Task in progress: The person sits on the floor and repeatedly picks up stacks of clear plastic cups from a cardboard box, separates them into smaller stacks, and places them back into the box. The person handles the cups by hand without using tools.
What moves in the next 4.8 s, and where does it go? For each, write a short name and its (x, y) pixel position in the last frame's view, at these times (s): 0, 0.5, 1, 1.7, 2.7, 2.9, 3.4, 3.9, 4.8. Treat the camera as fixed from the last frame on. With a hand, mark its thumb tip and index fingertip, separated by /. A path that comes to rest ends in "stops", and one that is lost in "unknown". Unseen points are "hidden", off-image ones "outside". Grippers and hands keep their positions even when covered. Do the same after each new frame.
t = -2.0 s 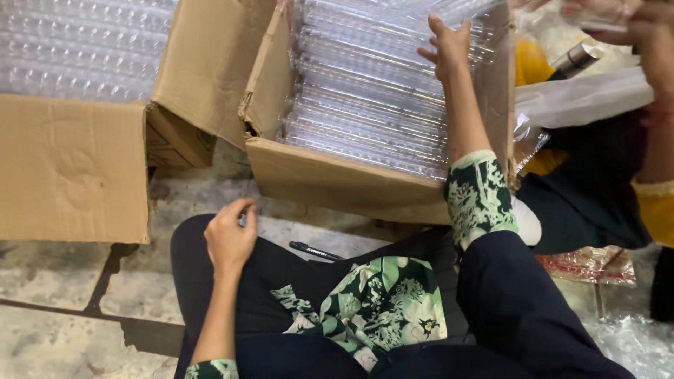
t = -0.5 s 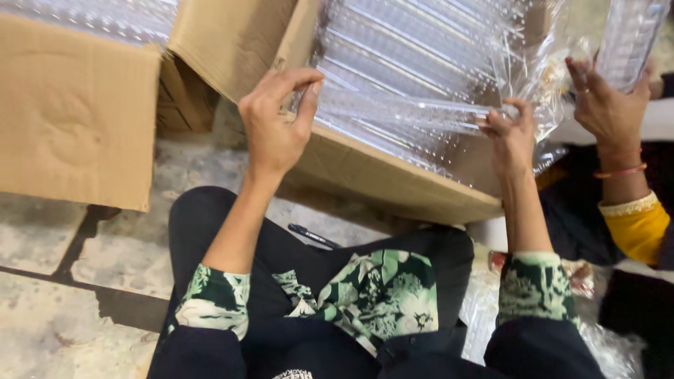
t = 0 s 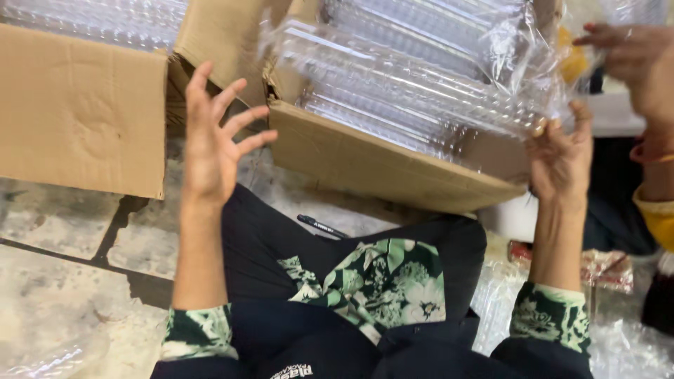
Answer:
long stack of clear plastic cups: (411, 82) (459, 197) (392, 149) (378, 160) (392, 166) (398, 167) (402, 174) (400, 174) (451, 175)
left hand: (202, 100)/(215, 69) (338, 327)/(349, 257) (376, 236)/(361, 173) (367, 221)/(359, 184) (372, 256)/(339, 198) (373, 259)/(343, 207) (378, 268)/(344, 219) (384, 264)/(346, 217) (393, 293)/(386, 239)
right hand: (553, 125)/(573, 106) (589, 147)/(631, 109) (347, 254)/(378, 188) (356, 263)/(363, 214) (373, 206)/(370, 185) (376, 209)/(373, 188) (380, 214)/(380, 190) (386, 202)/(380, 185) (460, 177)/(449, 154)

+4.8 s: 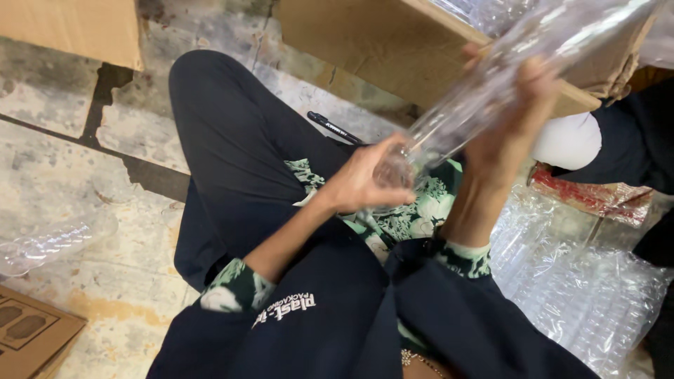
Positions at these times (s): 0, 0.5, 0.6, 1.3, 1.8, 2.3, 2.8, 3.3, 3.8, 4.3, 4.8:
long stack of clear plastic cups: (516, 68) (506, 81) (514, 70) (561, 91) (530, 83) (514, 76) (499, 61) (496, 41) (489, 22) (491, 13) (482, 26)
single clear plastic cup: (394, 174) (360, 210) stops
single clear plastic cup: hidden hidden hidden (374, 180) (356, 177) stops
left hand: (411, 201)/(409, 145) (418, 167)/(421, 98) (442, 165)/(435, 88) (384, 197)/(389, 156) (393, 126)/(387, 84) (439, 135)/(462, 89) (446, 106)/(447, 70) (444, 101)/(469, 44) (455, 60)/(458, 25) (464, 70)/outside (472, 118)/outside
right hand: (535, 70)/(521, 38) (493, 108)/(490, 73) (482, 113)/(484, 79) (518, 127)/(522, 78) (469, 145)/(467, 95) (450, 153)/(442, 108) (420, 156)/(415, 121) (408, 159)/(408, 128) (397, 164)/(402, 133) (397, 165)/(401, 134) (379, 169)/(389, 134)

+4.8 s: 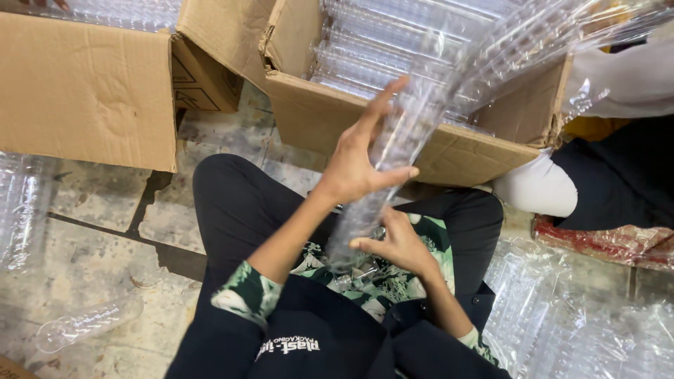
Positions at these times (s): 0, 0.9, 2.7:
long stack of clear plastic cups: (413, 111) (365, 100) hidden
short stack of clear plastic cups: hidden (401, 222) (455, 168)
left hand: (414, 176)/(396, 81) (390, 81)/outside unknown
right hand: (363, 233)/(370, 202) (398, 242)/(383, 196) (479, 166)/(479, 124)

